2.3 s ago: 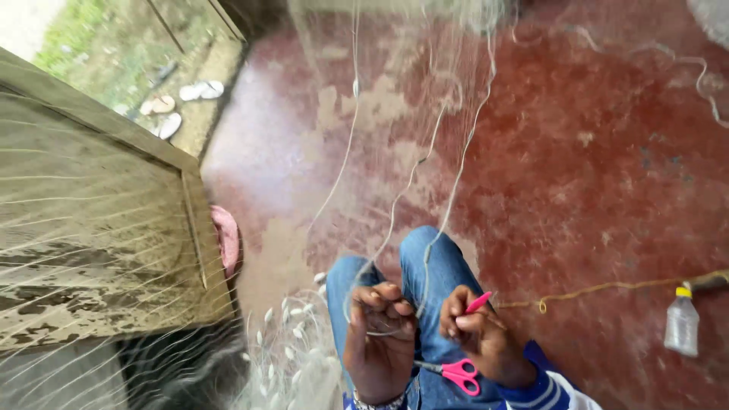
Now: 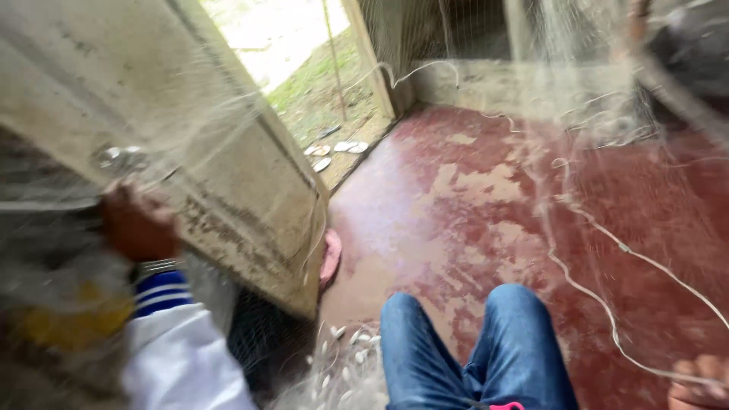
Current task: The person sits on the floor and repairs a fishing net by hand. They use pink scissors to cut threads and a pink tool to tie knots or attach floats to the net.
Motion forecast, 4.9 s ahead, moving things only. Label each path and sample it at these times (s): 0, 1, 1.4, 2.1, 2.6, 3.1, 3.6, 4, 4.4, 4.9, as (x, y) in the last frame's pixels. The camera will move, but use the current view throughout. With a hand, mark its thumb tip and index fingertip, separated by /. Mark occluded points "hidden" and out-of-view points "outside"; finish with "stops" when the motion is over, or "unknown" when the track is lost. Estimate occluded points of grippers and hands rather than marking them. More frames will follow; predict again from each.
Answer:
pink-handled scissors: (505, 407) outside (492, 380) (506, 361) (464, 290) (526, 271) (488, 295) (480, 298) (458, 303) (454, 317)
pink netting needle: hidden (505, 278) (504, 261) (566, 271) (624, 288) (656, 333) outside (728, 388) outside (728, 393)
fishing net with weighted white line: (456, 171) (470, 256) (498, 235) (547, 244) (605, 264) (576, 328) (593, 337) (588, 337) (586, 342) (564, 352)
left hand: (142, 196)/(136, 179) outside/(493, 390) (493, 399)/(488, 364) (509, 370)/(498, 361) (471, 289)/(484, 301) (523, 260)/(558, 273) (502, 300)/(507, 297) (487, 303)/(500, 303) (472, 312)/(479, 305) (462, 320)/(472, 313)
right hand: (727, 377)/(727, 392) (488, 266)/(481, 266) (496, 255)/(483, 253) (558, 262)/(541, 252) (613, 275)/(602, 268) (620, 329)/(597, 309) (722, 368)/(705, 351) (710, 364)/(703, 354) (711, 371)/(720, 365) (700, 377)/(702, 367)

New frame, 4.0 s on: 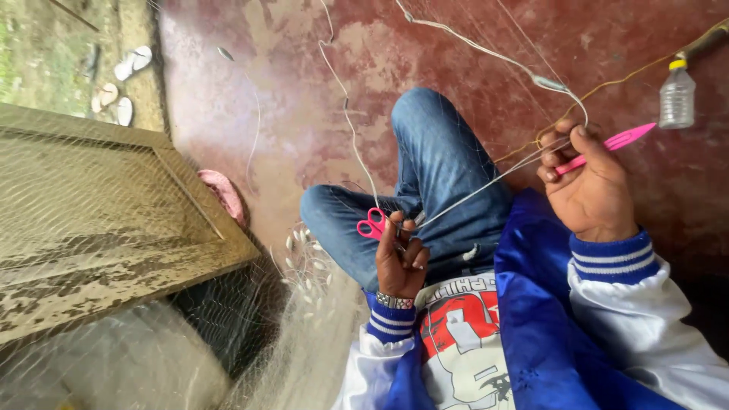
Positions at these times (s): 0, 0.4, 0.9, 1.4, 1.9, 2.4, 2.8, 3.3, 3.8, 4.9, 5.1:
pink-handled scissors: (377, 228) (357, 270) (371, 267) (370, 277) (354, 277) (357, 268) (369, 267) (380, 265) (397, 271) (382, 194) (374, 184)
pink netting needle: (605, 147) (617, 148) (607, 150) (617, 152) (612, 154) (618, 150) (607, 143) (499, 203) (491, 221) (658, 144) (650, 135)
fishing net with weighted white line: (478, 189) (478, 208) (471, 221) (479, 231) (464, 219) (468, 218) (469, 219) (410, 239) (437, 246) (516, 110) (512, 98)
left hand: (386, 225)/(396, 216) (375, 264)/(375, 252) (379, 263)/(382, 248) (380, 273)/(389, 262) (363, 271)/(369, 264) (367, 264)/(373, 258) (381, 263)/(389, 256) (399, 260)/(407, 253) (416, 266)/(423, 256) (391, 205)/(392, 195) (385, 194)/(389, 187)
right hand: (579, 135)/(569, 129) (584, 144)/(588, 134) (579, 152)/(575, 143) (585, 151)/(577, 145) (583, 154)/(577, 146) (589, 149)/(584, 141) (580, 144)/(574, 136) (478, 220)/(462, 220) (466, 228)/(451, 229) (642, 144)/(637, 130) (629, 132)/(624, 120)

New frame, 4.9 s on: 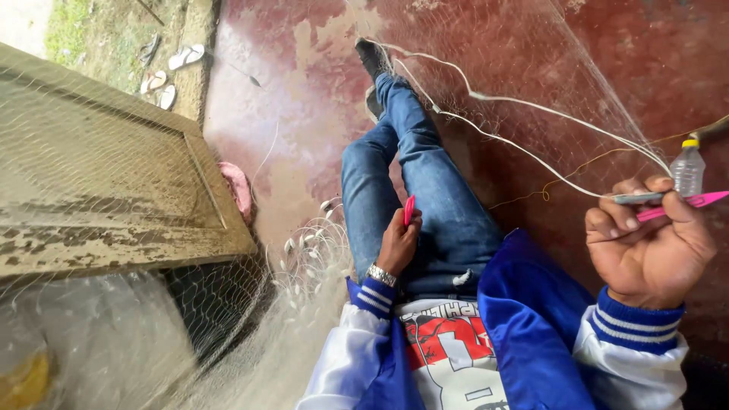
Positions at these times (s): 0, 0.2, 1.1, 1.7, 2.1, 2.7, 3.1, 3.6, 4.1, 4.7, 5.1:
pink-handled scissors: (409, 212) (403, 201) (393, 204) (403, 164) (360, 226) (361, 227) (372, 204) (370, 208) (375, 208) stops
pink netting needle: (683, 205) (677, 197) (638, 176) hidden hidden (602, 157) (628, 151) (608, 153) (618, 159) (587, 145) (587, 138)
fishing net with weighted white line: (558, 154) (556, 143) (533, 116) (510, 217) (485, 177) (479, 180) (482, 170) (475, 170) (481, 182) (478, 178) (474, 178)
left hand: (415, 223)/(418, 215) (411, 213)/(416, 207) (407, 206)/(412, 202) (417, 148)/(437, 142) (375, 209)/(382, 210) (369, 214)/(384, 214) (384, 193)/(396, 198) (387, 205)/(384, 197) stops
right hand: (668, 203)/(666, 189) (658, 191)/(655, 179) (656, 151)/(655, 140) (585, 291)/(579, 276) (635, 148)/(638, 157) (593, 134)/(590, 138) (615, 126)/(610, 124) (595, 137)/(593, 122) (602, 146)/(607, 135) (578, 132)/(584, 129) (553, 143)/(574, 119)

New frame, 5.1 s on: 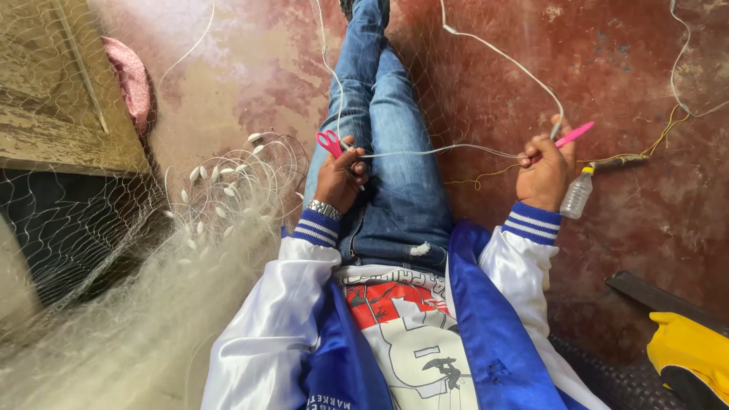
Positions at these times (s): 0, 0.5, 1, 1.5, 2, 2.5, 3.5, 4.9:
pink-handled scissors: (333, 145) (335, 141) (332, 142) (334, 142) (335, 143) (344, 145) (355, 146) (356, 145)
pink netting needle: (564, 140) (566, 136) (526, 121) (558, 132) (568, 140) (500, 133) (474, 154) (545, 160)
fishing net with weighted white line: (450, 147) (449, 152) (438, 155) (446, 149) (449, 136) (381, 140) (445, 128) (455, 148)
left hand: (352, 149)/(348, 138) (350, 147)/(352, 136) (349, 148)/(351, 137) (349, 146)/(351, 139) (356, 148)/(357, 144) (371, 150)/(367, 143) (375, 145)/(381, 141) (361, 144)/(369, 153)
right hand: (534, 135)/(560, 119) (544, 128)/(561, 114) (473, 132)/(534, 103) (537, 123)/(551, 118) (551, 123)/(571, 113) (490, 127)/(489, 112) (468, 130)/(457, 135) (586, 135)/(576, 145)

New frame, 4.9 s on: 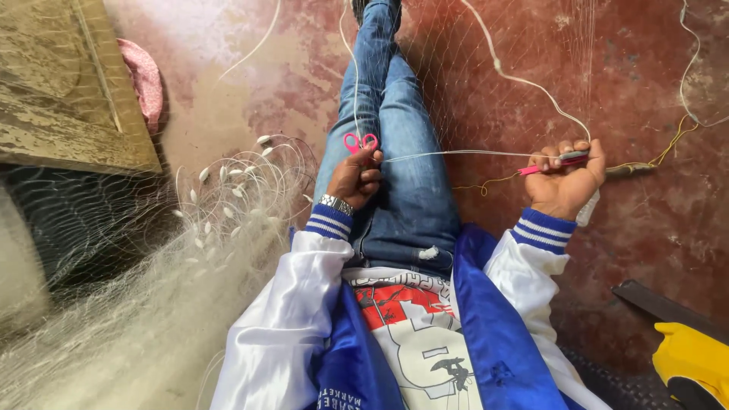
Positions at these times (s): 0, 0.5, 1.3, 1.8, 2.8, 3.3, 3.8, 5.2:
pink-handled scissors: (362, 147) (363, 147) (360, 155) (349, 160) (301, 210) (296, 219) (289, 211) (250, 228)
pink netting needle: (552, 165) (563, 166) (564, 167) (551, 166) (523, 165) (530, 165) (517, 150) (517, 180)
fishing net with weighted white line: (461, 151) (466, 150) (463, 150) (457, 148) (433, 169) (427, 183) (408, 192) (400, 190)
left hand: (368, 146)/(375, 155) (372, 148)/(379, 153) (367, 155)/(373, 153) (359, 153)/(357, 139) (296, 194)/(300, 190) (288, 203)/(289, 200) (302, 183)/(298, 203) (251, 200)/(258, 225)
right hand: (595, 140)/(585, 150) (608, 143)/(597, 152) (607, 144)/(597, 154) (596, 142)/(582, 149) (545, 138)/(541, 141) (518, 143)/(523, 141) (485, 145)/(500, 154) (513, 143)/(515, 165)

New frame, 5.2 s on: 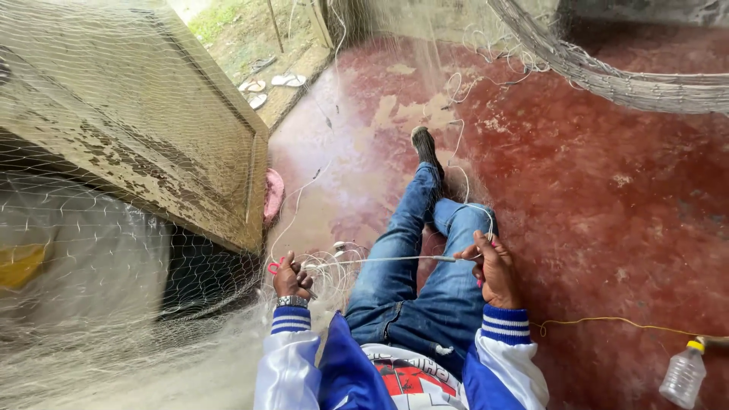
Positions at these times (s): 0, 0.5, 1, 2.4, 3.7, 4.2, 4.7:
pink-handled scissors: (280, 269) (283, 267) (306, 272) (456, 134) (360, 135) (376, 128) (424, 123)
pink netting needle: (486, 262) (485, 268) (481, 270) hidden hidden hidden (552, 218)
fishing net with weighted white line: (393, 259) (392, 262) (419, 239) (464, 139) (384, 120) (396, 112) (454, 130)
left hand: (288, 249)/(286, 268) (297, 249)/(288, 264) (322, 260)/(314, 263) (425, 107)/(474, 89) (345, 108)/(355, 102) (368, 98)/(375, 96) (419, 92)/(425, 95)
right hand: (481, 230)/(485, 250) (489, 235)/(485, 233) (483, 238)/(482, 235) unknown

